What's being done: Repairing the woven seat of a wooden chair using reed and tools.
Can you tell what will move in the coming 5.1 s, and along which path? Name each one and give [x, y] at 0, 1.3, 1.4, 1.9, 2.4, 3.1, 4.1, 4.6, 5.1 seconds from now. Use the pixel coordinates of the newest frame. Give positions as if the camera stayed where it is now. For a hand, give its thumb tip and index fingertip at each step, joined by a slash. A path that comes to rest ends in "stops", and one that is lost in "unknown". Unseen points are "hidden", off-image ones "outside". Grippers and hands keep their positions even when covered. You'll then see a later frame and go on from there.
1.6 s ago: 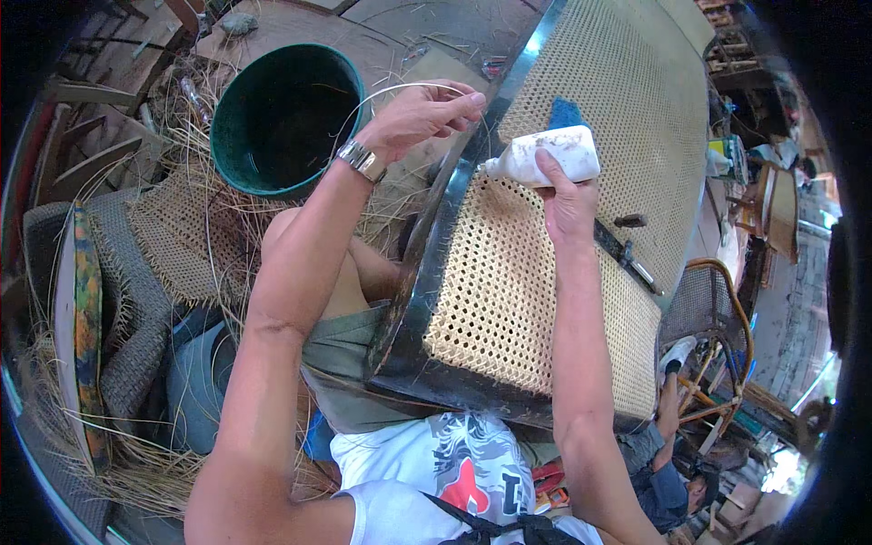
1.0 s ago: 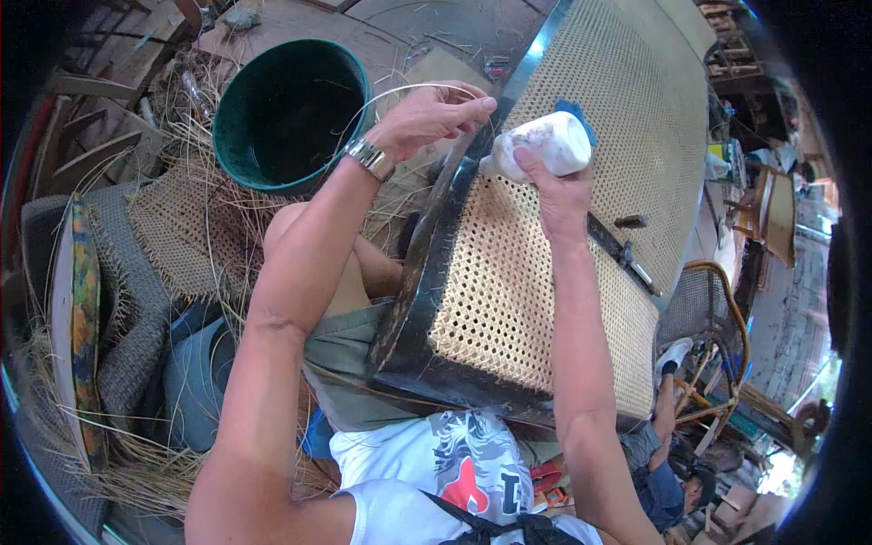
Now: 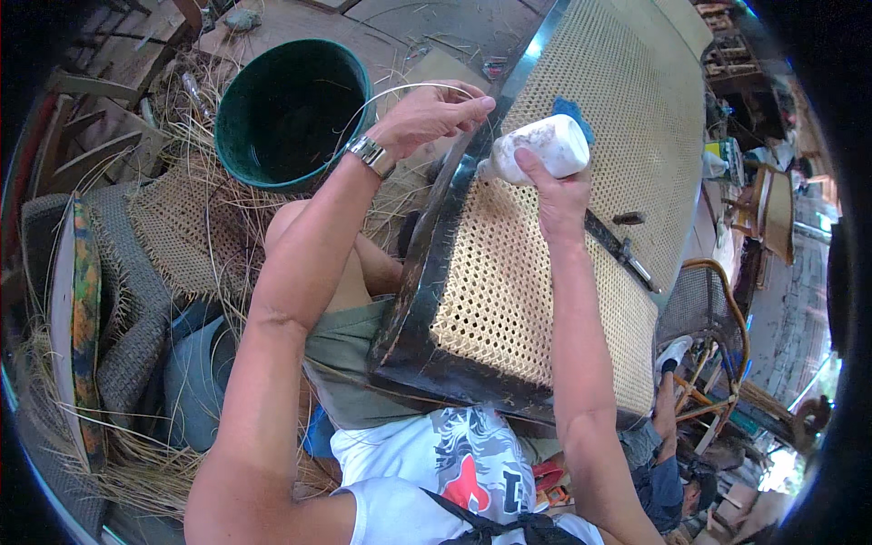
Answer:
white plastic glue bottle: [538, 150] [536, 155] [535, 155] [535, 159] [532, 159] [530, 162] [527, 166] [527, 171] [528, 176]
long thin reed strand: [424, 83] [422, 89] [421, 89] [420, 88] [421, 88] [422, 89] [425, 91] [424, 103] [424, 103]
right hand: [522, 152]/[553, 132] [518, 159]/[542, 138] [517, 158]/[544, 136] [517, 162]/[543, 140] [513, 162]/[546, 141] [513, 165]/[541, 141] [510, 172]/[535, 143] [518, 176]/[538, 148] [511, 181]/[541, 153]

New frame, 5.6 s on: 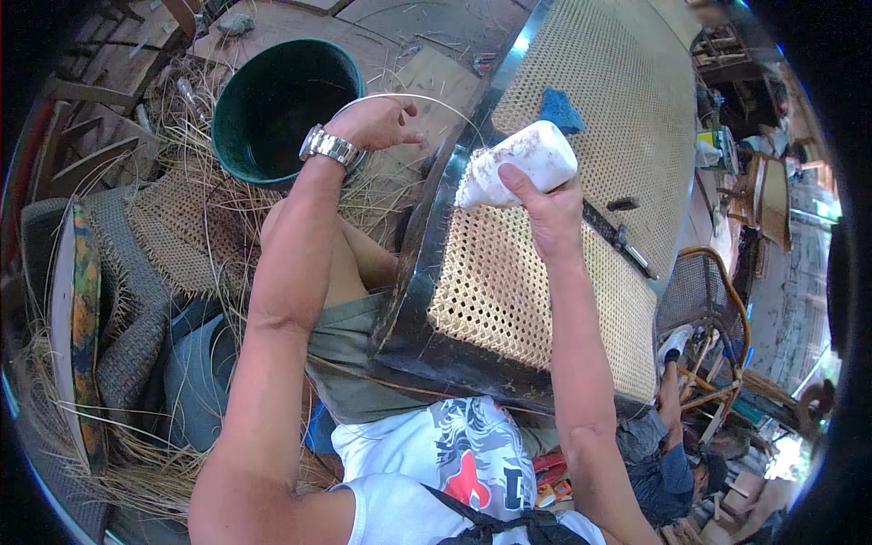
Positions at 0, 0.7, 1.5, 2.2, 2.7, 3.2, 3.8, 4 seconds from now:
white plastic glue bottle: [519, 165] [524, 171] [518, 171] [518, 175] [517, 174] [520, 180] stops
right hand: [504, 170]/[529, 143] [512, 175]/[533, 145] [504, 178]/[526, 147] [502, 185]/[526, 148] [502, 181]/[525, 148] [502, 187]/[529, 152] stops

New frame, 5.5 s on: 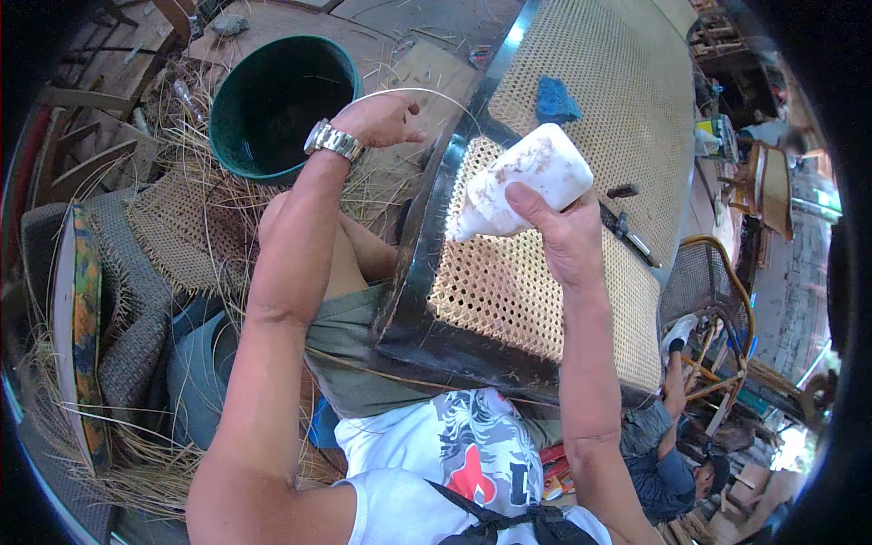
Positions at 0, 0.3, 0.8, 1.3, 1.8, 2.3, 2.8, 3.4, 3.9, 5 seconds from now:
white plastic glue bottle: [526, 181] [520, 184] [523, 188] [524, 192] [524, 199] [522, 198] [522, 206] [521, 216] [527, 223] [515, 245]
right hand: [513, 193]/[531, 151] [504, 194]/[528, 153] [506, 199]/[529, 157] [508, 204]/[530, 163] [505, 212]/[531, 164] [508, 212]/[529, 165] [504, 222]/[525, 172] [504, 232]/[522, 184] [514, 239]/[527, 194] [487, 275]/[520, 205]

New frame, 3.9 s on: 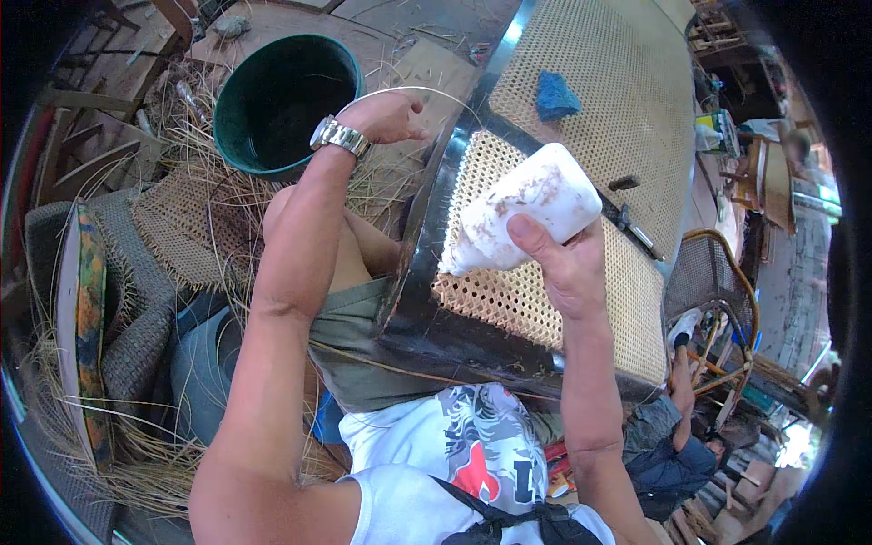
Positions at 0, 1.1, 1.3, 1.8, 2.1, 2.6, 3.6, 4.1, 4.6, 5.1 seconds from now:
white plastic glue bottle: [527, 208] [516, 229] [511, 223] [522, 246] [521, 243] [534, 253] [537, 264] [554, 262] [548, 271] [559, 267]
left hand: [423, 135]/[414, 107] [426, 136]/[414, 105] [423, 136]/[411, 109] [420, 140]/[410, 116] [424, 154]/[414, 129] [426, 157]/[418, 137] [423, 158]/[416, 141] [418, 174]/[417, 163] [408, 171]/[411, 165] [409, 171]/[409, 169]
right hand: [515, 223]/[527, 181] [489, 258]/[520, 191] [486, 255]/[519, 182] [497, 272]/[531, 207] [499, 270]/[537, 202] [506, 280]/[545, 214] [505, 296]/[556, 223] [531, 287]/[566, 222] [521, 298]/[571, 238] [537, 289]/[573, 234]

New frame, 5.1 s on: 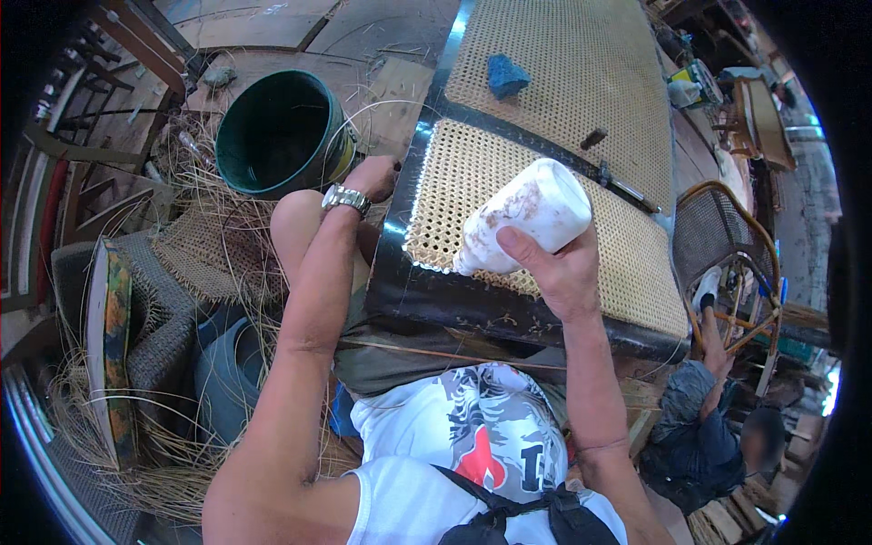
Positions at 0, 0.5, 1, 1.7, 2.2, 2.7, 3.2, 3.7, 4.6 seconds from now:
white plastic glue bottle: [526, 217] [536, 213] [531, 236] [541, 235] [542, 250] [557, 241] [569, 238] [563, 241] [576, 245]
right hand: [504, 238]/[536, 185] [516, 229]/[546, 178] [500, 261]/[543, 204] [516, 257]/[553, 205] [515, 284]/[558, 217] [539, 264]/[566, 213] [552, 255]/[579, 206] [546, 260]/[577, 211] [577, 252]/[585, 226]

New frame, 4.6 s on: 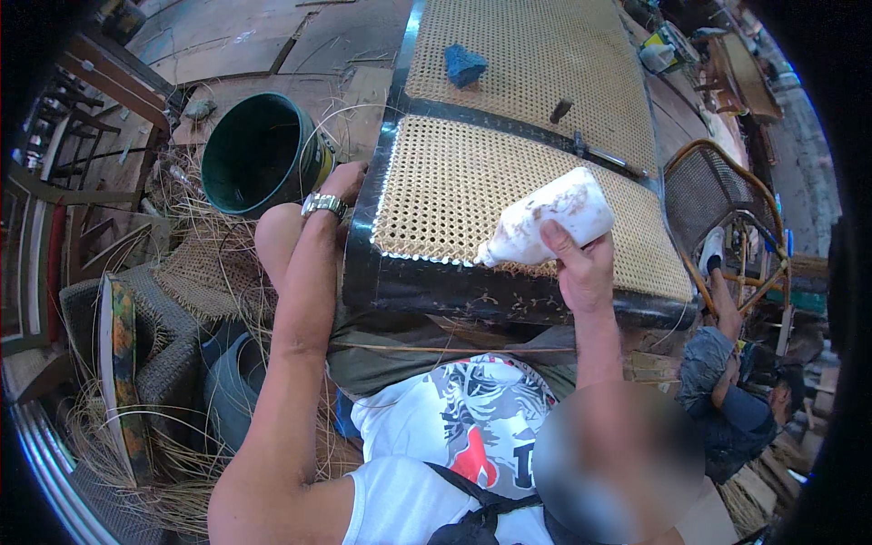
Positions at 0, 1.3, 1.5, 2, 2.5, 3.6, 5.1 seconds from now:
white plastic glue bottle: [550, 218] [545, 224] [530, 199] [723, 291] [688, 360] hidden hidden
left hand: [375, 177]/[369, 174] [373, 174]/[369, 172] [372, 172]/[368, 171] [366, 174]/[363, 172] [330, 164]/[328, 170] [329, 168]/[321, 178] [250, 145]/[271, 144]
right hand: [551, 225]/[559, 197] [525, 243]/[564, 191] [513, 217]/[537, 164] [738, 298]/[730, 274] [700, 360]/[688, 349] [568, 337]/[576, 335] [561, 370]/[554, 334]

